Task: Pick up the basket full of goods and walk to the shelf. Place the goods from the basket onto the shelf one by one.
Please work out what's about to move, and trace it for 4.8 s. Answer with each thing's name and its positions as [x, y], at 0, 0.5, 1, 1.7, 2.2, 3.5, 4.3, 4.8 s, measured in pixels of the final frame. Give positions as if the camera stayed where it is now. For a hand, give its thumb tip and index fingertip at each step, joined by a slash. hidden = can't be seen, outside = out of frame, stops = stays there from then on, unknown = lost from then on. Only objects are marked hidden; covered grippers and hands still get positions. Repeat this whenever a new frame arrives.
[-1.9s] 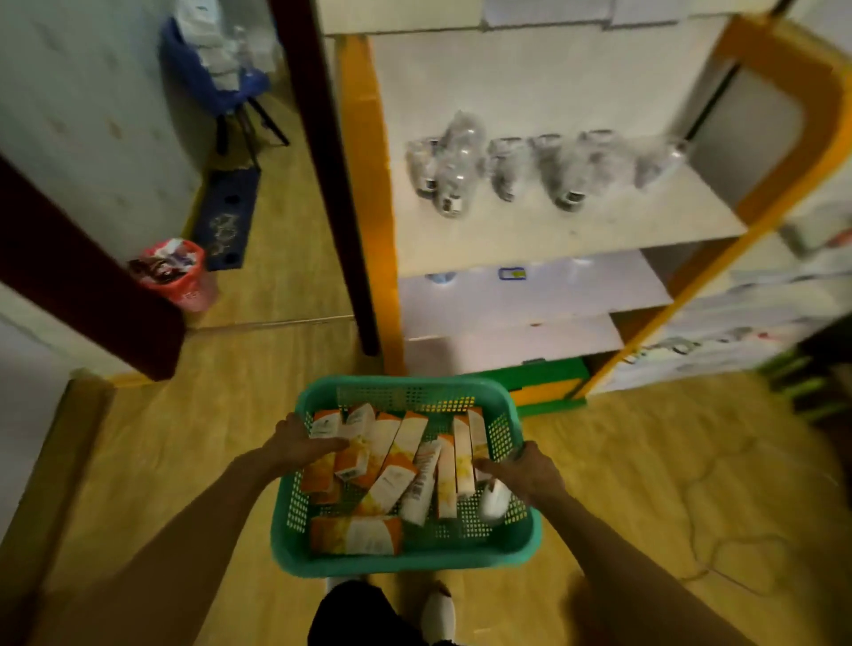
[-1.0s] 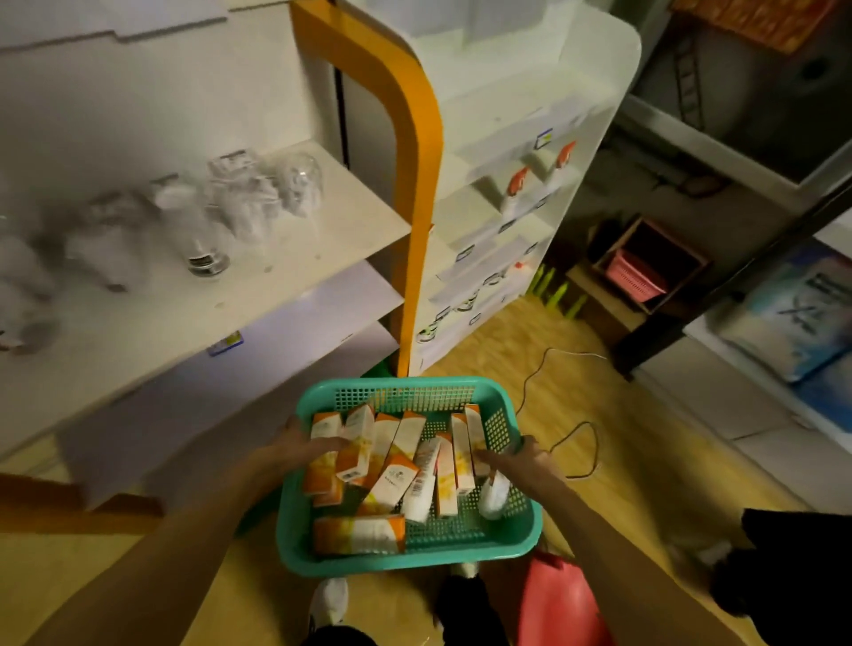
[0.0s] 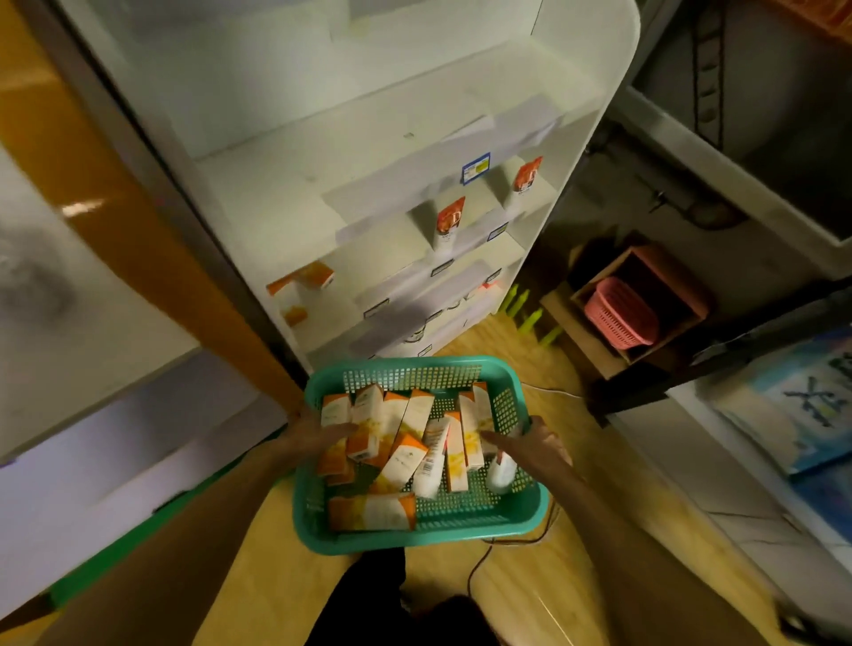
teal plastic basket: [419, 454] [485, 390] [485, 402] [451, 411] stops
orange and white carton: [334, 433] [334, 433] [334, 433] [334, 433] [334, 433] [410, 402] [405, 349] [382, 309]
orange and white carton: [399, 466] [399, 466] [399, 466] [399, 466] [399, 466] [442, 403] [442, 349] [428, 313]
left hand: [356, 428]/[334, 407] [420, 398]/[388, 381] [422, 414]/[402, 408] [417, 402]/[401, 392] [410, 393]/[404, 388] [417, 408]/[415, 395] [414, 363]/[405, 343] [396, 320]/[388, 293]
right hand: [482, 429]/[524, 424] [515, 391]/[541, 391] [502, 394]/[517, 389] [475, 405]/[491, 396] [474, 401]/[490, 389] [447, 397]/[453, 388] [454, 351]/[456, 335] [442, 318]/[441, 298]

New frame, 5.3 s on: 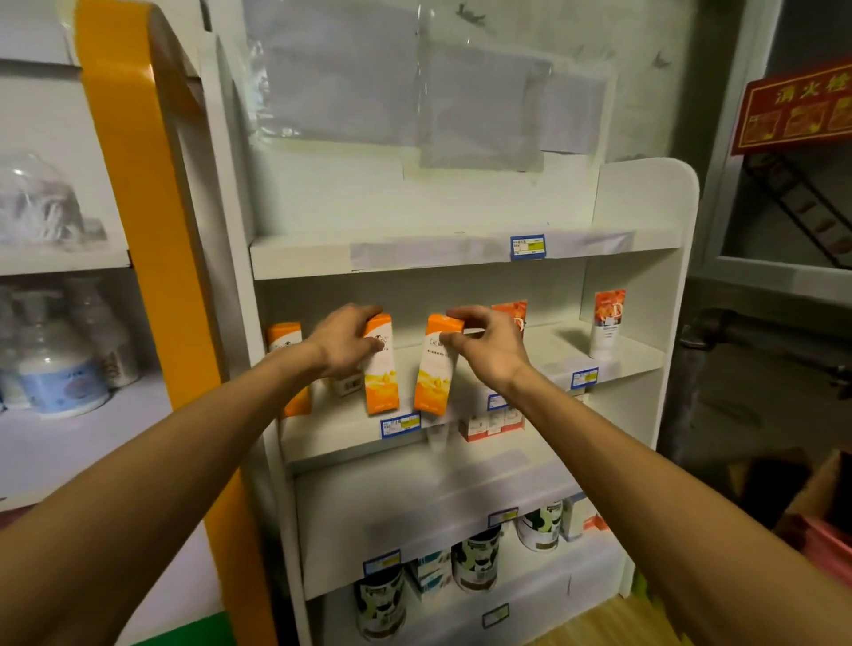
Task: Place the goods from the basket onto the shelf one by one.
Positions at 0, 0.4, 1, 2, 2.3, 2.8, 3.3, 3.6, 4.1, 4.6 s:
orange and white carton: [437, 364] [418, 357] [404, 355] stops
orange and white carton: outside outside outside outside outside outside outside outside [482, 605] [465, 469]
white and orange tube: outside outside outside outside outside outside outside outside outside [538, 494]
left hand: [381, 340]/[381, 311] [376, 341]/[380, 310] [380, 360]/[357, 299] outside outside outside outside outside [494, 638]/[487, 558] [483, 495]/[458, 399]
right hand: [445, 334]/[449, 311] [424, 336]/[429, 308] [428, 378]/[457, 332] outside outside outside outside outside [546, 634]/[550, 633] [552, 473]/[552, 459]

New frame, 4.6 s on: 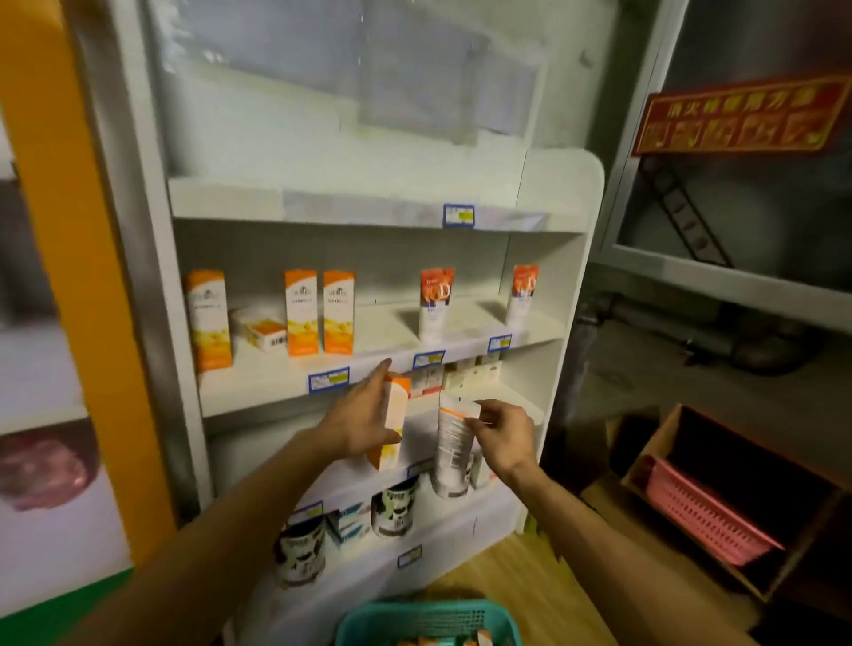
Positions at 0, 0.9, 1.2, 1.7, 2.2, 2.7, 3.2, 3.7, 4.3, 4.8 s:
orange and white carton: [390, 421] [399, 311] [395, 308] [391, 299] stops
white and orange tube: [454, 440] [479, 310] [464, 304] stops
left hand: [405, 440]/[386, 355] [410, 319]/[393, 259] [406, 317]/[388, 261] [416, 311]/[382, 254] [436, 438]/[424, 386] [432, 610]/[435, 576] outside/[413, 632] outside/[406, 636] outside outside
right hand: [467, 420]/[467, 409] [498, 293]/[499, 284] [481, 285]/[483, 277] [478, 296]/[497, 287] [476, 460]/[493, 433] [490, 619]/[505, 583] outside/[472, 642] outside outside outside

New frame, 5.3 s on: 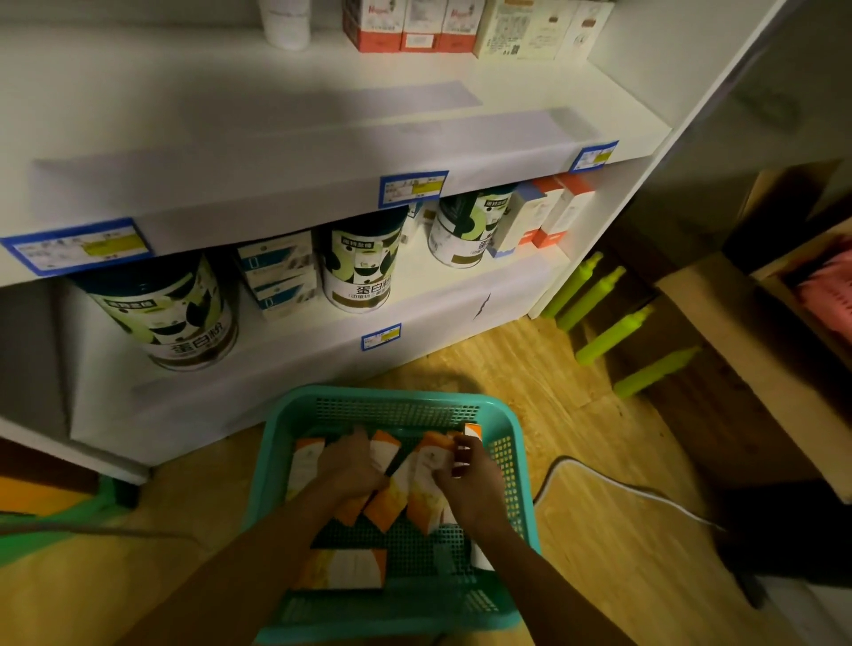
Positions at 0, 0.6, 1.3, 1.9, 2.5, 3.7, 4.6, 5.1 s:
orange and white carton: [367, 477] [382, 380] hidden hidden hidden hidden hidden hidden
orange and white carton: [429, 482] [470, 407] hidden hidden hidden hidden hidden hidden
orange and white carton: [393, 493] [393, 493] [393, 493] [393, 493] [393, 493] [393, 493] [393, 493] [409, 481]
left hand: [388, 482]/[367, 443] [381, 410]/[394, 315] unknown
right hand: [433, 463]/[449, 439] [480, 402]/[502, 353] unknown

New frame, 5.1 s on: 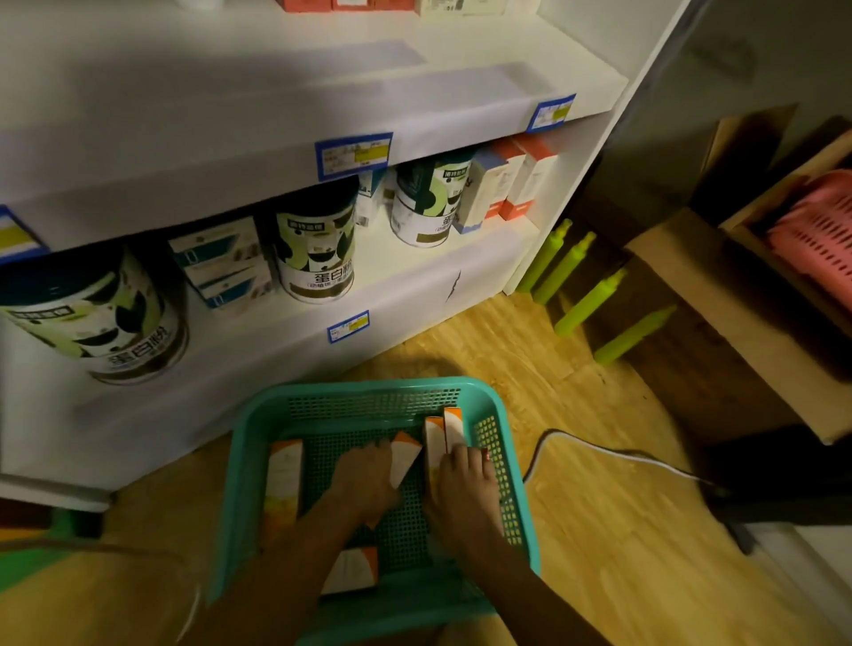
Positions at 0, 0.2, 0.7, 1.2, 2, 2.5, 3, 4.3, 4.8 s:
orange and white carton: [394, 473] [383, 458] [369, 418] [362, 325] hidden hidden outside outside outside
orange and white carton: [435, 456] [431, 451] [426, 439] [474, 354] outside outside outside outside outside
left hand: [400, 492]/[384, 456] [398, 459]/[380, 445] [383, 408]/[368, 409] [355, 368]/[331, 293] unknown
right hand: [428, 510]/[453, 483] [423, 486]/[442, 456] [430, 465]/[439, 461] [470, 402]/[502, 380] unknown

